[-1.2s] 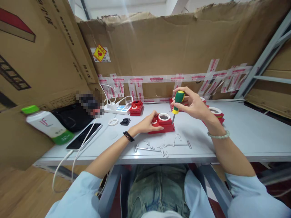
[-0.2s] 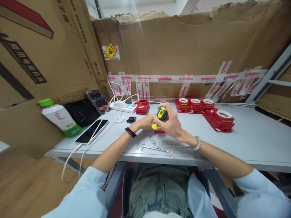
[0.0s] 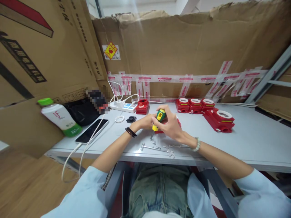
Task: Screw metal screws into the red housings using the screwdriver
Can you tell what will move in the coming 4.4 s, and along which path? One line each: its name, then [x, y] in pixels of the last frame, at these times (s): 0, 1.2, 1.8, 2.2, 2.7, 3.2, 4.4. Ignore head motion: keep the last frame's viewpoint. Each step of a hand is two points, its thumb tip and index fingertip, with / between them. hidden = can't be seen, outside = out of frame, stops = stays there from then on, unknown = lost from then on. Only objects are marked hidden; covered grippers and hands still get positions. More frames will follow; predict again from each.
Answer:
green and yellow screwdriver: [159, 120] [172, 98] [169, 98] [168, 99] [164, 100] [161, 100] [161, 99]
red housing with white ring: [165, 127] [170, 124] stops
left hand: [159, 127]/[162, 121] [166, 132]/[161, 113] [166, 132]/[162, 114] [166, 132]/[162, 114] stops
right hand: [153, 119]/[157, 112] [168, 93]/[173, 89] [165, 95]/[169, 90] [163, 96]/[167, 91] [158, 96]/[161, 91] [156, 97]/[157, 92] [158, 99]/[156, 87]

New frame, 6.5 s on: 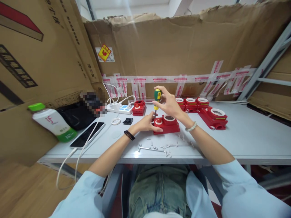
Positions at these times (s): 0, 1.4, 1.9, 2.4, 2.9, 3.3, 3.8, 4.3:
green and yellow screwdriver: hidden [156, 101] [160, 100] [148, 118] [156, 112] [168, 102] [166, 103] [160, 106]

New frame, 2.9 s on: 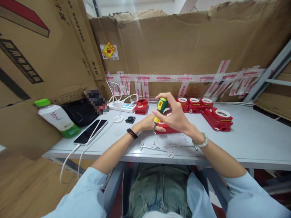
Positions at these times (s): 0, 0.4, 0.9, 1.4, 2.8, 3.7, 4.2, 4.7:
green and yellow screwdriver: [160, 111] [173, 101] [170, 103] [164, 105] stops
right hand: [154, 111]/[157, 100] [167, 100]/[172, 90] [165, 102]/[169, 93] [159, 105]/[161, 94] [162, 105]/[160, 90] stops

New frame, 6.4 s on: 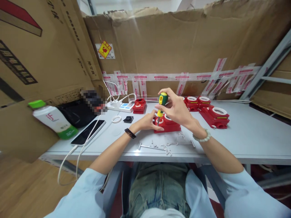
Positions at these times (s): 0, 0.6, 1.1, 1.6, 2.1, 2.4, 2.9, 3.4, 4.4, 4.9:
green and yellow screwdriver: [162, 104] [203, 96] [192, 132] [187, 134] [189, 127] [189, 129] [185, 126] [191, 125] [185, 122] [187, 120]
red housing with white ring: [167, 125] [167, 123] [157, 121] [160, 120] [160, 120] [160, 120] [160, 117] [164, 117] stops
left hand: [163, 130]/[160, 117] [163, 130]/[161, 118] [154, 125]/[153, 113] [163, 127]/[163, 112] [162, 125]/[163, 111] [162, 125]/[163, 111] [159, 126]/[161, 108] [159, 125]/[164, 110] [161, 126]/[163, 109] [162, 126]/[164, 110]
right hand: [156, 106]/[159, 96] [190, 90]/[192, 86] [187, 138]/[186, 136] [185, 137]/[183, 138] [185, 131]/[185, 131] [186, 131]/[185, 133] [179, 128]/[177, 128] [179, 128]/[179, 128] [178, 123]/[176, 123] [174, 122]/[178, 125]

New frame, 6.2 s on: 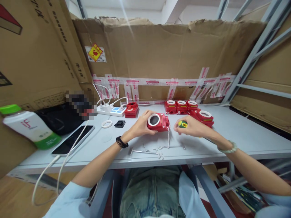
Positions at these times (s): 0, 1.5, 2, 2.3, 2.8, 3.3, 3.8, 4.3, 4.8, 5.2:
green and yellow screwdriver: [183, 124] [185, 124] [185, 123] [193, 120] [195, 119] [176, 113] [171, 108] [173, 110] stops
red housing with white ring: [158, 122] [167, 127] [171, 124] [184, 119] [188, 118] [192, 117] stops
red housing cover: [132, 109] [132, 109] [132, 109] [132, 109] [132, 109] [134, 108] [154, 124] [156, 108] [163, 112] [161, 113]
red housing base plate: [131, 116] [131, 116] [131, 116] [131, 116] [133, 115] [134, 115] [156, 131] stops
left hand: [157, 131]/[158, 116] [162, 135]/[170, 119] [155, 130]/[158, 114] [151, 129]/[155, 117] [145, 117]/[143, 106] [137, 112]/[131, 106] [148, 133]/[153, 115] [157, 119]/[153, 103] [135, 118]/[135, 109] [110, 125]/[110, 120]
right hand: [175, 131]/[175, 132] [174, 132]/[173, 117] [176, 128]/[176, 120] [185, 121]/[190, 116] [186, 119]/[193, 115] [169, 115]/[173, 108] [161, 108]/[162, 107] [161, 109]/[159, 103] [162, 115]/[164, 103] [161, 116]/[164, 104]

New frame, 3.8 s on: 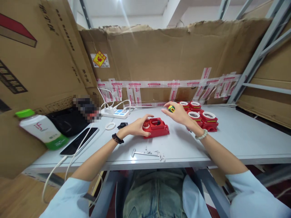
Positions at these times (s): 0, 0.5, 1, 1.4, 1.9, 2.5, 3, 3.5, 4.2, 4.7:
green and yellow screwdriver: [172, 110] [174, 112] [176, 112] [175, 112] [176, 114] stops
red housing cover: [155, 125] [156, 110] [162, 114] [160, 114] [162, 113] [160, 114] [161, 114] [162, 115] stops
white plastic ring: [110, 126] [110, 126] [110, 126] [112, 125] [154, 109] [155, 112] [155, 113] [157, 113] stops
left hand: [149, 135]/[155, 117] [158, 120]/[154, 105] [137, 120]/[137, 111] [113, 127]/[114, 123] [154, 113]/[154, 103] [157, 118]/[158, 105] [155, 120]/[161, 105] [158, 121]/[162, 105] stops
right hand: [162, 110]/[164, 108] [161, 111]/[161, 105] [163, 117]/[165, 105] [162, 118]/[165, 105] [162, 124]/[165, 105] [162, 126]/[165, 105] [162, 126]/[165, 105] [162, 125]/[164, 106] [163, 121]/[164, 107] [163, 121]/[164, 107]

